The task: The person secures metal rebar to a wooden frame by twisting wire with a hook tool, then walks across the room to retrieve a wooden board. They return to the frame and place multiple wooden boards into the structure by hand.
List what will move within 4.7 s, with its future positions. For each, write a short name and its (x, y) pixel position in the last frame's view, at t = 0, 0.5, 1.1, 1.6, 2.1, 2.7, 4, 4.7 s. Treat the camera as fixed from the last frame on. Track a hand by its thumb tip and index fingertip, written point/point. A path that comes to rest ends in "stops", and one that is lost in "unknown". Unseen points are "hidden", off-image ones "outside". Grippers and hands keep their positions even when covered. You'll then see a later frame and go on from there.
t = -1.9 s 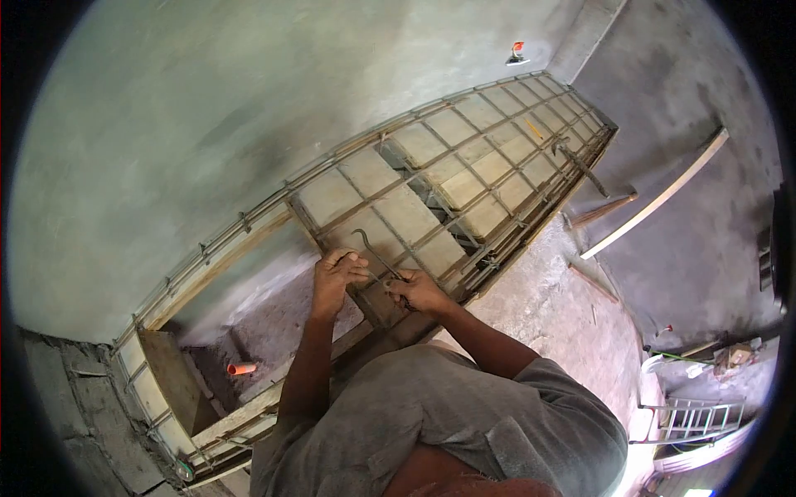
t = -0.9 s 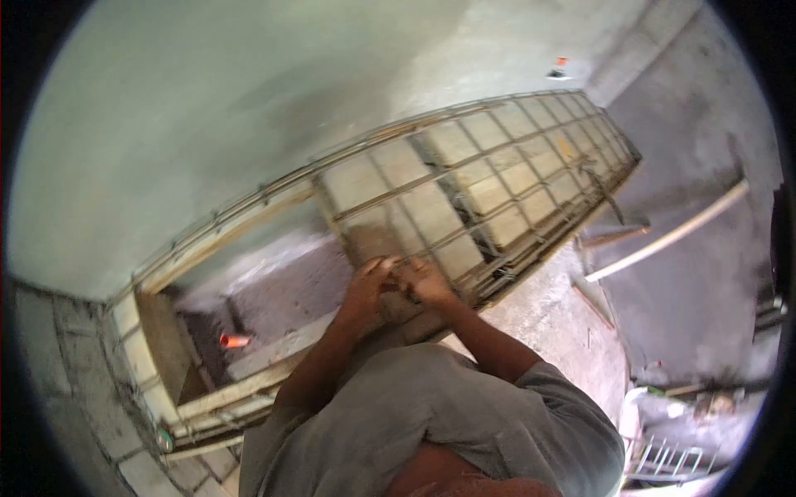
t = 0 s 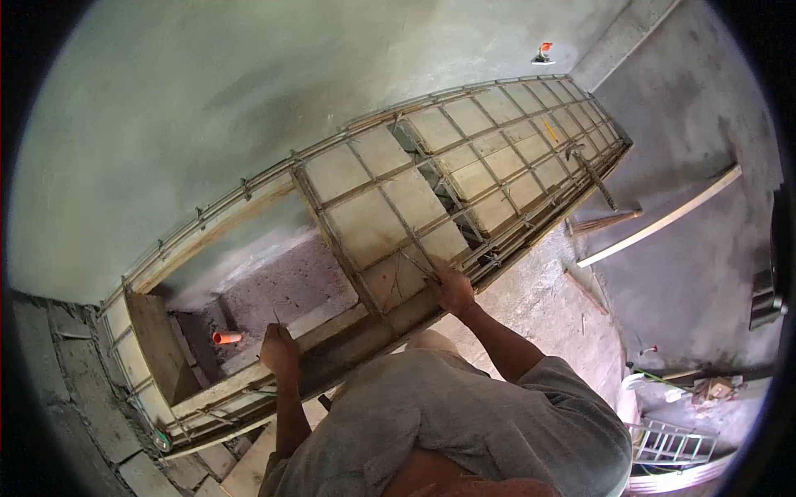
metal rebar tying hook: (420, 268) (439, 266) (466, 259) (471, 257) stops
left hand: (280, 324)/(280, 325) (273, 316)/(266, 321) stops
right hand: (429, 274)/(433, 264) (444, 278)/(447, 274) (482, 264)/(484, 256) (486, 262)/(484, 253) stops

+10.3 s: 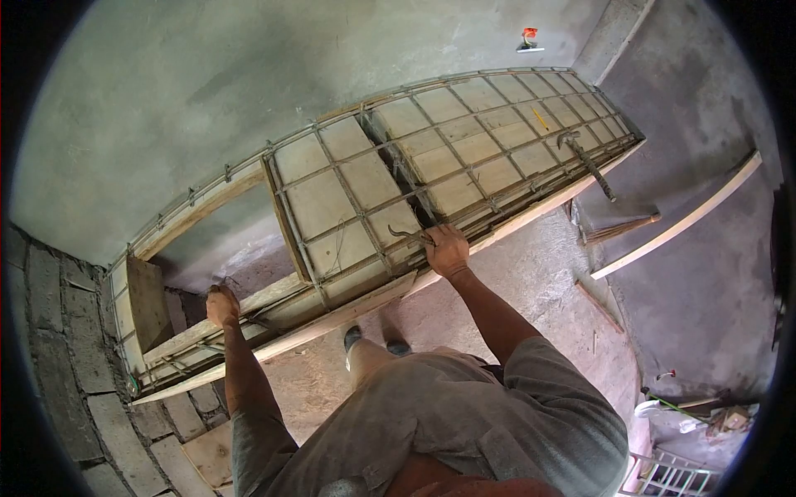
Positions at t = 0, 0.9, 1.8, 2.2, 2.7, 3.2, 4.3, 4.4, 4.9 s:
metal rebar tying hook: (413, 235) (413, 235) (413, 235) (413, 236) (414, 235) (412, 236) (421, 226) (416, 225) (363, 217)
thin tie wire: (223, 282) (223, 282) (223, 282) (223, 282) (223, 281) (224, 281) (209, 279) (207, 272) (174, 218)
left hand: (222, 281)/(220, 286) (222, 281)/(220, 287) (222, 281)/(221, 288) (222, 281)/(220, 286) (221, 281)/(220, 287) (221, 281)/(220, 288) (213, 275)/(214, 277) (214, 271)/(215, 270) (176, 223)/(176, 220)
right hand: (427, 238)/(428, 230) (427, 238)/(429, 230) (429, 237)/(429, 231) (427, 238)/(428, 231) (428, 240)/(429, 230) (427, 239)/(428, 231) (423, 236)/(424, 228) (421, 237)/(423, 230) (360, 231)/(363, 223)

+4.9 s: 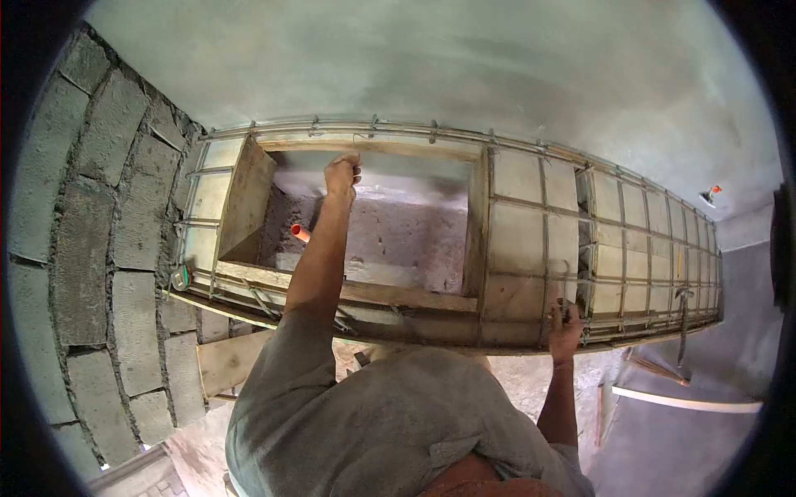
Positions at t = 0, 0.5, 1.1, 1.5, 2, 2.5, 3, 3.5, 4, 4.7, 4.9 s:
metal rebar tying hook: (563, 296) (502, 226) (458, 206) (490, 241) (481, 276) (427, 269) (412, 274) (414, 257) (393, 210) (366, 166) (366, 158)
thin tie wire: (356, 148) (369, 135) (358, 125) (369, 123) (364, 126) (364, 123) (366, 126) (362, 125) hidden hidden hidden
left hand: (355, 155)/(357, 152) (362, 136)/(365, 133) (354, 129)/(353, 132) (358, 130)/(362, 128) (359, 129)/(361, 127) (355, 129)/(358, 129) (367, 137)/(368, 138) (362, 120)/(359, 123) (374, 123)/(374, 120) (376, 118)/(372, 116) (374, 115)/(372, 115)
right hand: (554, 305)/(559, 299) (506, 239)/(505, 229) (469, 224)/(466, 218) (495, 259)/(493, 250) (491, 290)/(486, 283) (433, 289)/(432, 280) (417, 298)/(416, 289) (418, 279)/(418, 273) (402, 228)/(402, 221) (370, 177)/(374, 172) (369, 168)/(373, 164)

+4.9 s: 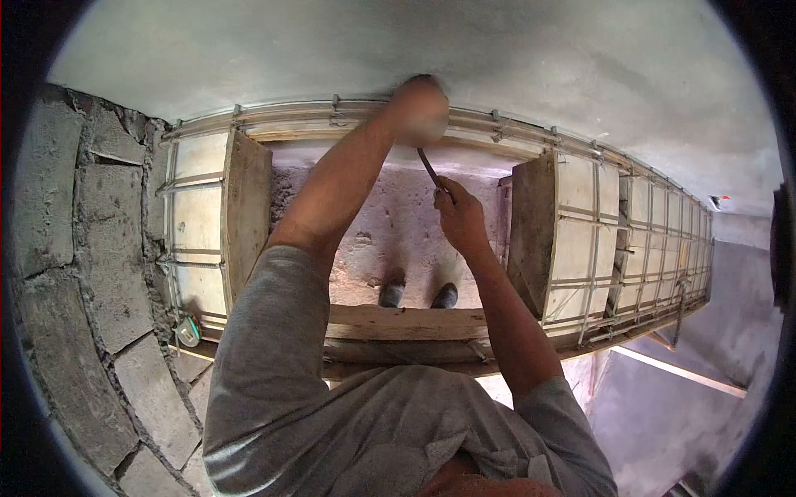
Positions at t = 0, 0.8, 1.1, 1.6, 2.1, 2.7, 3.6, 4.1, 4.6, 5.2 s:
metal rebar tying hook: (432, 173) (433, 155) (434, 155) (438, 154) (438, 156) (443, 161) (430, 154) (425, 156) (437, 144) (433, 145)
left hand: (432, 105)/(433, 107) (435, 103)/(438, 107) (435, 102)/(439, 103) (438, 99)/(440, 102) (451, 95)/(448, 104) (450, 102)/(441, 113) (428, 101)/(420, 98) (434, 114)/(431, 110) (424, 124)/(415, 125) (410, 123)/(438, 121)
right hand: (440, 190)/(438, 180) (449, 174)/(449, 169) (455, 172)/(456, 172) (455, 169)/(454, 169) (455, 169)/(451, 165) (459, 173)/(462, 166) (445, 174)/(447, 172) (430, 173)/(434, 171) (456, 154)/(458, 154) (436, 147)/(438, 133)

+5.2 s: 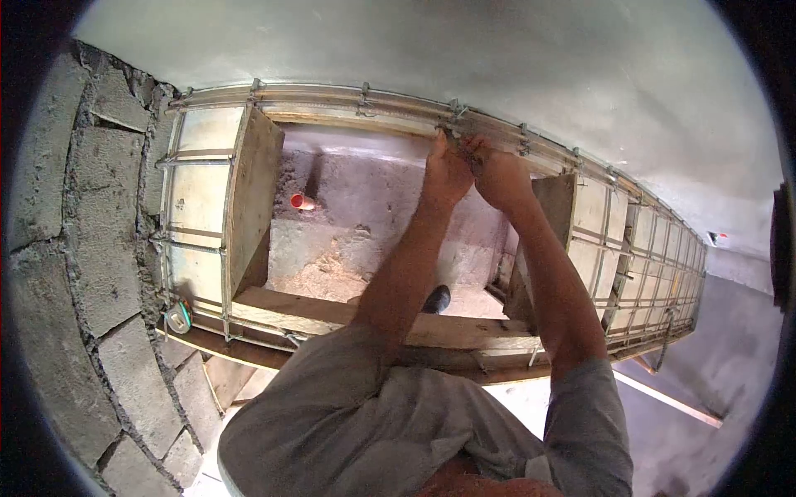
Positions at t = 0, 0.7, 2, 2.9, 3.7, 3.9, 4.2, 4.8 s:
metal rebar tying hook: (468, 153) (463, 154) (463, 168) (462, 168) (482, 131) (493, 152) (488, 143) (482, 128)
left hand: (445, 126)/(475, 128) (438, 133)/(459, 118) (436, 138)/(448, 130) (446, 119)/(458, 120) (450, 115)/(455, 119) (450, 123)/(457, 124) (457, 123)/(465, 123) (456, 128)/(461, 129)
right hand: (472, 156)/(474, 140) (481, 169)/(479, 132) (471, 181)/(471, 174) (467, 185)/(461, 196) (508, 132)/(509, 130) (512, 161)/(512, 166) (512, 155)/(515, 156) (513, 132)/(509, 126)

